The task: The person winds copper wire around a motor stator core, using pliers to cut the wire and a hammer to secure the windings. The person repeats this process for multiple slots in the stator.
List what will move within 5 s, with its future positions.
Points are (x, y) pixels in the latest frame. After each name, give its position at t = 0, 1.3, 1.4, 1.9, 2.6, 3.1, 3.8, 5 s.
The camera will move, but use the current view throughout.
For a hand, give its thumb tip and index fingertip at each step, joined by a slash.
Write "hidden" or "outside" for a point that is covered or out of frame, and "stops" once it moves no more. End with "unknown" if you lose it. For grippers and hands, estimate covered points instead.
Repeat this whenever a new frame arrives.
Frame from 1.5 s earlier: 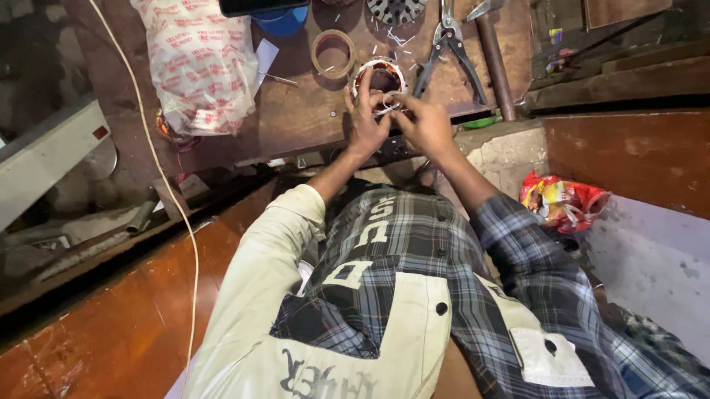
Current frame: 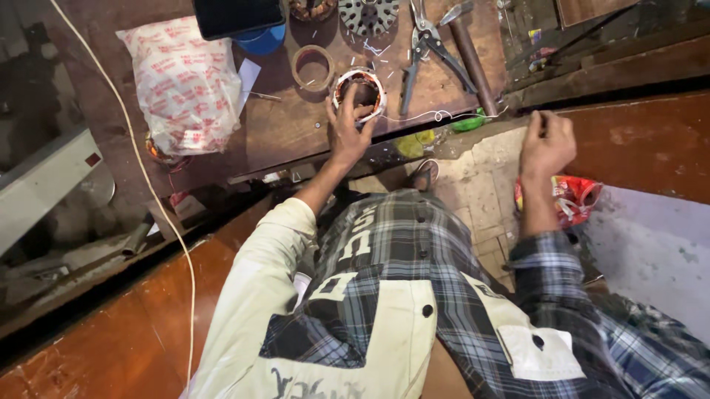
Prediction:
white binding string: (440, 115) (540, 133) (548, 134) (398, 115) (397, 118) (390, 117) (497, 150) (377, 128)
copper-wound stator with white insulation: (358, 95) (355, 92) (355, 93) (356, 98) (361, 95) (363, 97) (379, 106) (374, 102)
left hand: (375, 120)/(353, 86) (371, 114)/(351, 83) (371, 114)/(351, 83) (371, 119)/(365, 92) (377, 119)/(359, 86) (379, 119)/(357, 88) (386, 132)/(384, 106) (378, 131)/(381, 115)
right hand: (534, 110)/(541, 109) outside outside (389, 98)/(387, 94) (410, 125)/(411, 124) (387, 110)/(389, 125) (640, 170)/(647, 171) (394, 135)/(385, 119)

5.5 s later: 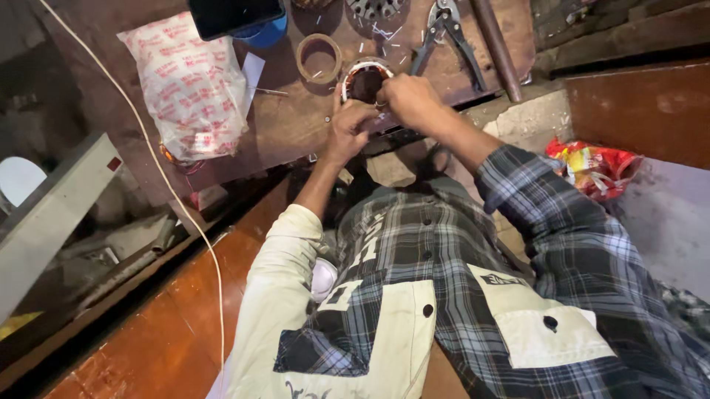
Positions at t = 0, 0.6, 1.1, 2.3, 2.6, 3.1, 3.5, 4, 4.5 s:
white binding string: (377, 106) (383, 119) (382, 121) (514, 147) (499, 144) (431, 132) (388, 124) (381, 121) (385, 117)
copper-wound stator with white insulation: (367, 86) (370, 91) (371, 93) (368, 99) (369, 96) (362, 115) (349, 91) (352, 97) (353, 97)
left hand: (365, 129)/(374, 118) (380, 122)/(378, 116) (379, 124)/(377, 117) (385, 120)/(380, 112) (384, 120)/(381, 112) (371, 135)/(374, 101) (358, 123)/(357, 92) (363, 120)/(348, 89) (368, 123)/(359, 92)
right hand: (388, 107)/(382, 106) (388, 124)/(395, 128) (388, 125)/(401, 137) (672, 183)/(686, 183) (636, 157)/(633, 159) (373, 101)/(371, 100) (397, 105)/(396, 108) (390, 118)/(391, 120) (394, 104)/(392, 105)

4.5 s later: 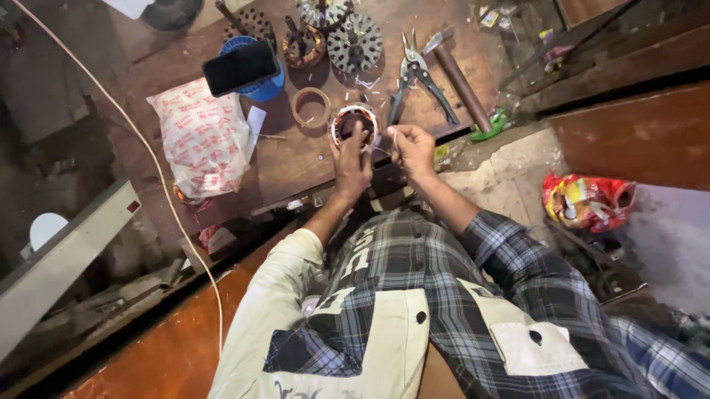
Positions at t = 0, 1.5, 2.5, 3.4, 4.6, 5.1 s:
white binding string: (385, 144) (367, 145) (383, 153) (387, 136) (386, 131) (379, 130)
copper-wound stator with white insulation: (354, 127) (359, 132) (373, 127) (359, 117) (351, 114) (351, 118)
left hand: (370, 150)/(359, 123) (373, 156)/(353, 130) (374, 155)/(383, 143) (368, 135)/(368, 130) (359, 131)/(355, 134) (359, 126)/(353, 134)
right hand: (392, 131)/(390, 133) (373, 147)/(372, 138) (387, 158)/(394, 157) (391, 145)/(383, 142) (388, 141)/(377, 139) (377, 134)/(372, 135)

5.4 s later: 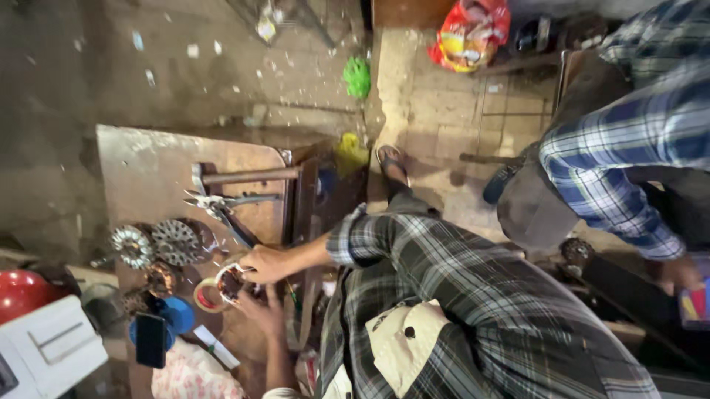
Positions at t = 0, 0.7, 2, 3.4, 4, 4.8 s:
white binding string: (247, 274) (253, 273) (266, 261) (280, 252) (292, 215) (278, 198)
copper-wound stator with white insulation: (234, 283) (236, 274) (240, 271) (248, 264) (237, 272) (246, 268)
left hand: (265, 281)/(249, 283) (265, 273)/(253, 270) (268, 273)/(254, 268) (270, 264)/(263, 261) (260, 267)/(254, 268) (270, 265)/(263, 265)
right hand: (243, 277)/(247, 272) (256, 272)/(262, 270) (269, 264)/(287, 250) (284, 252)/(295, 242) (325, 167)/(325, 162) (289, 110)/(289, 98)

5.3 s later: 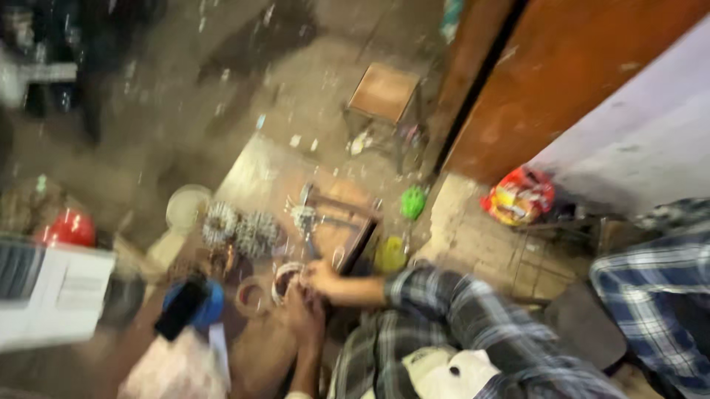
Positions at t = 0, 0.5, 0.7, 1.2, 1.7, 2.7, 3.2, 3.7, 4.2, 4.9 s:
white binding string: (340, 258) (328, 275) (326, 283) (341, 268) (335, 274) (338, 270) (310, 289) (358, 265) (338, 295) (329, 285)
left hand: (315, 290)/(299, 278) (317, 293)/(304, 281) (320, 294)/(306, 283) (318, 293)/(288, 286) (321, 293)/(291, 284) (321, 291)/(293, 282) (320, 291)/(292, 284) (318, 289)/(292, 281) (321, 292)/(306, 282) (320, 289)/(316, 285)
right hand: (302, 275)/(302, 276) (320, 279)/(323, 281) (316, 285)/(320, 286) (343, 276)/(347, 276) (331, 282)/(335, 280) (334, 289)/(339, 284) (311, 288)/(307, 281) (400, 228)/(398, 216) (331, 256)/(329, 265) (330, 283)/(344, 280)

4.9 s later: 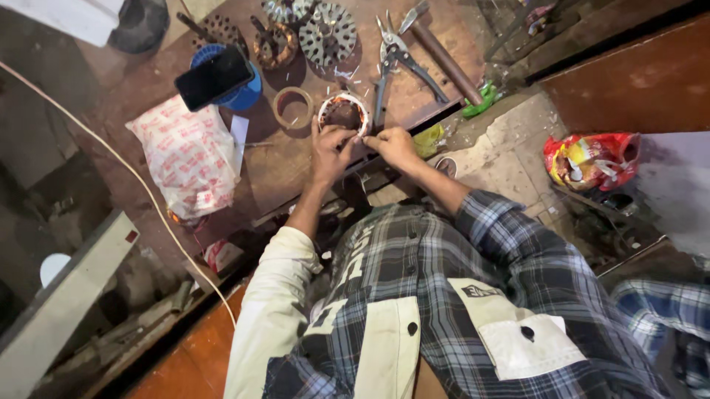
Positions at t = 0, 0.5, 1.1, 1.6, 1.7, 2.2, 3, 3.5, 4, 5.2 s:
white binding string: (363, 142) (369, 145) (367, 143) (368, 142) (371, 147) (429, 133) (368, 137) (388, 141) (369, 137) (361, 144)
copper-wound stator with white insulation: (343, 117) (347, 124) (346, 121) (347, 119) (347, 123) (338, 139) (334, 125) (343, 125) (342, 123) (335, 126)
left hand: (356, 141)/(355, 135) (359, 149)/(360, 138) (361, 144)/(360, 140) (363, 143)/(360, 138) (366, 146)/(358, 138) (363, 153)/(356, 144) (353, 154)/(351, 130) (360, 152)/(350, 124) (361, 148)/(347, 122) (351, 151)/(345, 129)
right hand: (366, 141)/(379, 147) (363, 146)/(368, 141) (373, 148)/(380, 149) (373, 144)/(392, 158) (372, 145)/(390, 154) (504, 104)/(507, 97) (368, 137)/(367, 140) (393, 142)/(393, 147) (369, 139)/(372, 147) (372, 138)/(376, 138)

